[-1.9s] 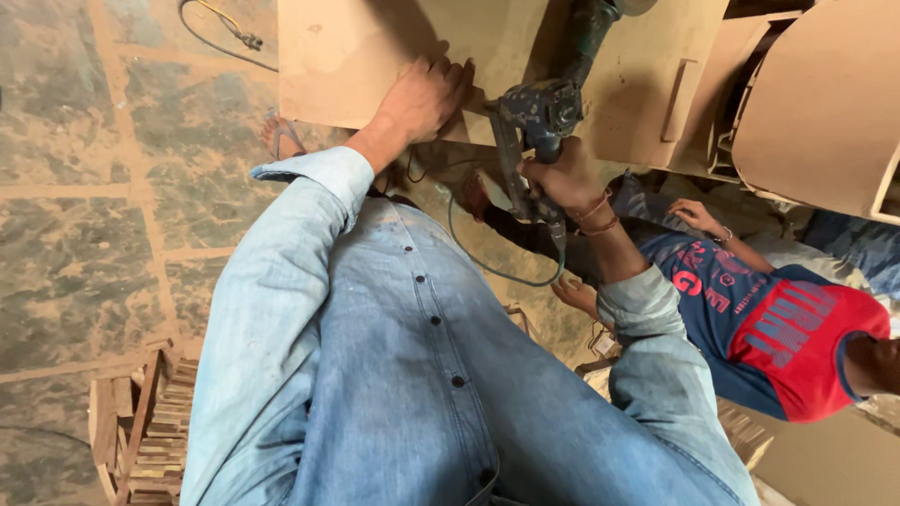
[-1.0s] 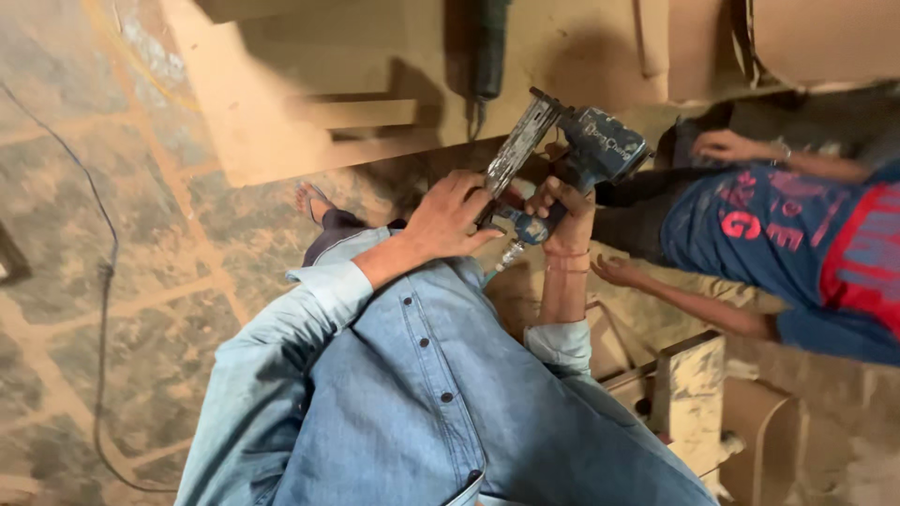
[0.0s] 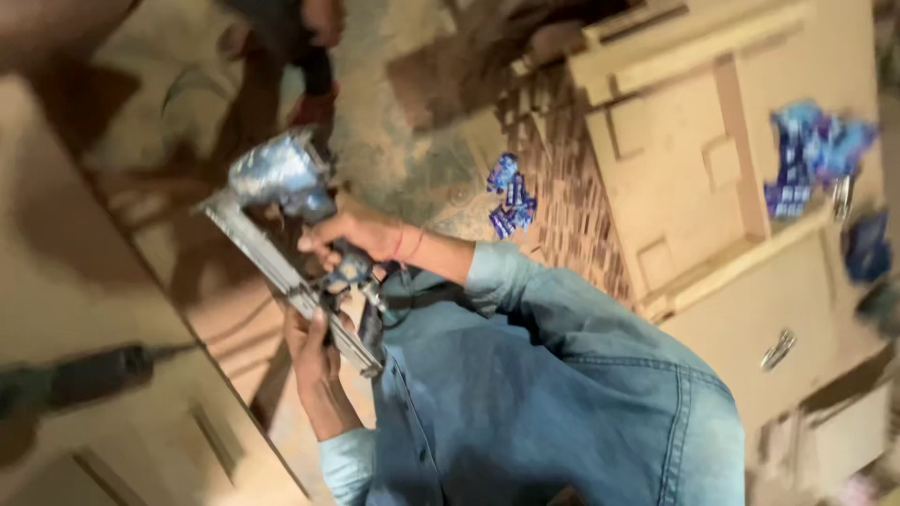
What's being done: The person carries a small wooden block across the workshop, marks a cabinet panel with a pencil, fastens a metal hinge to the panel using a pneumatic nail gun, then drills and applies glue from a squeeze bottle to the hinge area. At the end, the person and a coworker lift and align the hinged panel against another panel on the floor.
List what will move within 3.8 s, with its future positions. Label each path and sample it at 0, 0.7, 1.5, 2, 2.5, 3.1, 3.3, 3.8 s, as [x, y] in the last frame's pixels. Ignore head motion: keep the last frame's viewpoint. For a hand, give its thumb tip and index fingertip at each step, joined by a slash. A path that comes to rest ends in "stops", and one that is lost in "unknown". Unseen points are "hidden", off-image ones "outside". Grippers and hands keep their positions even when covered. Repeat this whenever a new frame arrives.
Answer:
blue pneumatic nail gun: [292, 225] [363, 99] [306, 120] [235, 40] outside outside outside outside
left hand: [321, 311]/[316, 289] [364, 119]/[369, 126] [334, 134]/[327, 123] [266, 49]/[255, 40] outside outside outside outside
right hand: [310, 240]/[282, 219] [473, 115]/[463, 113] outside outside outside outside outside outside

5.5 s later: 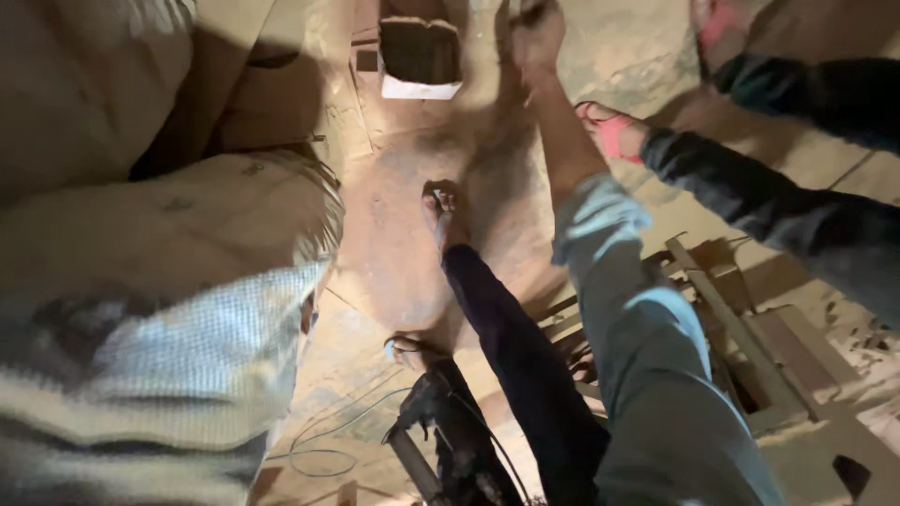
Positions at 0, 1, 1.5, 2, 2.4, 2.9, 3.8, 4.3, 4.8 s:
blue pneumatic nail gun: [429, 429] outside outside outside outside outside outside outside outside
left hand: [411, 449]/[409, 444] outside outside outside outside outside outside outside outside

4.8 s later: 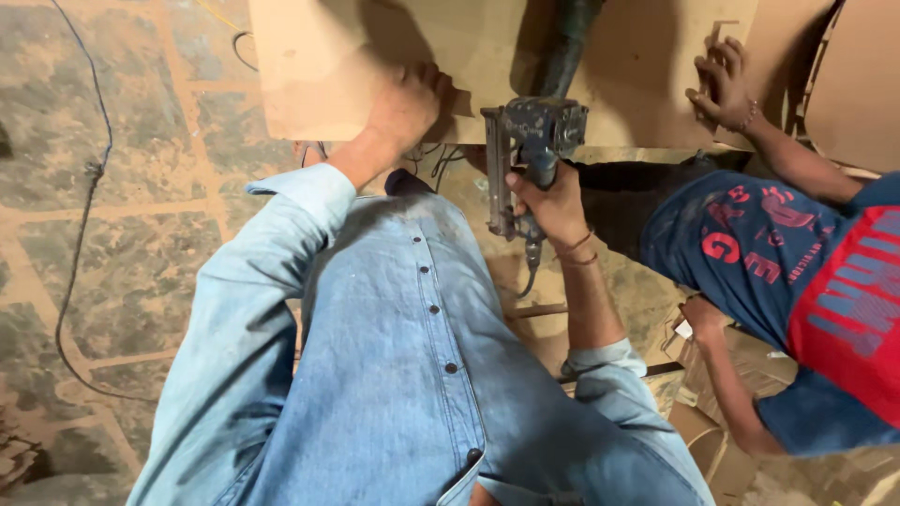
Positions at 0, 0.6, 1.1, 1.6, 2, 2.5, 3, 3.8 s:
blue pneumatic nail gun: [532, 155] [498, 135] [463, 126] [429, 114] [416, 107] [439, 106] [448, 106] [473, 101]
small wooden block: [429, 98] [416, 92] [367, 77] [365, 77] [349, 75] [356, 70] [365, 67] [372, 59]
left hand: [431, 102]/[436, 83] [431, 101]/[431, 80] [359, 93]/[367, 52] [369, 68]/[365, 70] [358, 65]/[350, 70] [363, 63]/[345, 60] [365, 58]/[360, 61] [364, 51]/[357, 56]
right hand: [511, 178]/[517, 175] [478, 161]/[487, 162] [446, 157]/[453, 153] [412, 147]/[424, 147] [401, 142]/[414, 140] [420, 141]/[428, 134] [432, 140]/[439, 135] [455, 135]/[464, 127]

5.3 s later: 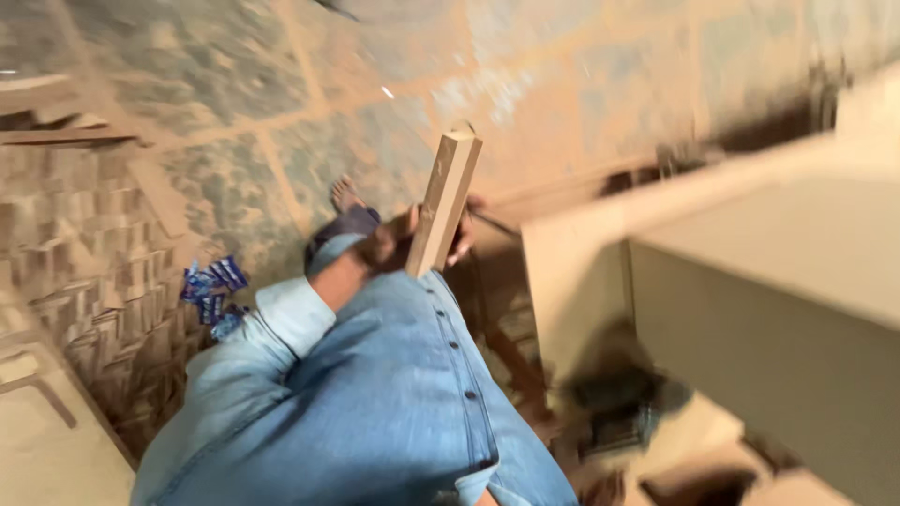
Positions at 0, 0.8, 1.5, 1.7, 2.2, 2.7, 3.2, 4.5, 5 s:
small wooden block: [444, 201] outside outside outside outside outside outside outside outside
left hand: [417, 204]/[482, 206] outside outside outside outside outside outside outside outside
right hand: [538, 283]/[555, 289] outside outside outside outside outside outside outside outside

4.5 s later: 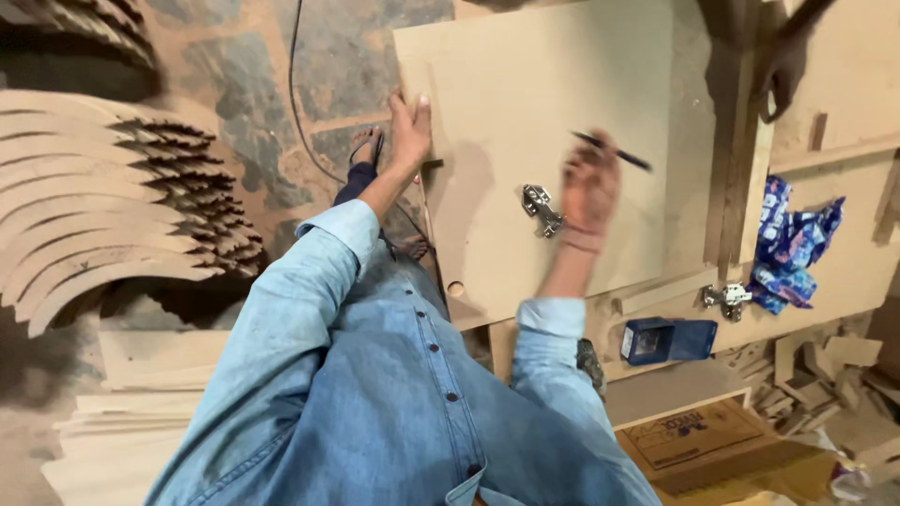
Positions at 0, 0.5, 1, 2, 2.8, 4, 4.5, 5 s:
small wooden block: [420, 119] [422, 102] [424, 98] [454, 287] [449, 277] hidden hidden hidden
black pencil: [612, 152] [486, 86] [467, 124] [500, 306] [488, 293] hidden hidden hidden
metal cabinet hinge: [543, 211] [543, 211] [543, 211] [543, 211] [543, 211] [543, 211] [545, 209] [486, 213]
left hand: [424, 97]/[407, 89] [424, 76]/[407, 63] [426, 80]/[407, 64] [460, 292]/[442, 269] [452, 277]/[440, 260] [487, 302]/[487, 281] [518, 218]/[543, 192] [471, 221]/[473, 205]
right hand: [615, 149]/[599, 134] [467, 76]/[467, 72] [451, 106]/[451, 101] [489, 299]/[491, 291] [477, 291]/[479, 283] unknown

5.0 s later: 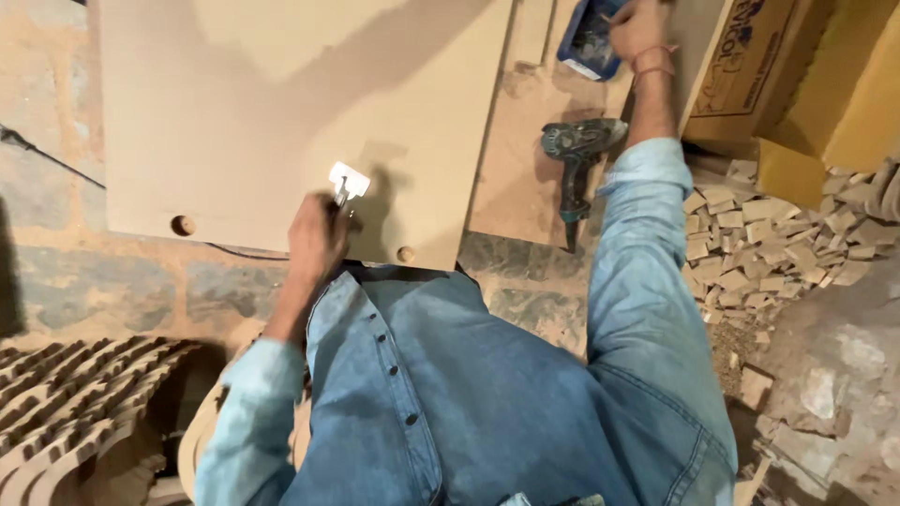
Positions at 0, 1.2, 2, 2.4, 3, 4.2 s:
metal cabinet hinge: [345, 194] [401, 246] [411, 249] [413, 248] [409, 252] [395, 261]
bunch of black screws: hidden [589, 37] [467, 131] [432, 152] [427, 162] [427, 162]
left hand: [349, 211]/[332, 203] [408, 249]/[399, 257] [418, 254]/[406, 262] [420, 253]/[409, 262] [417, 256]/[405, 264] [396, 262]/[391, 261]

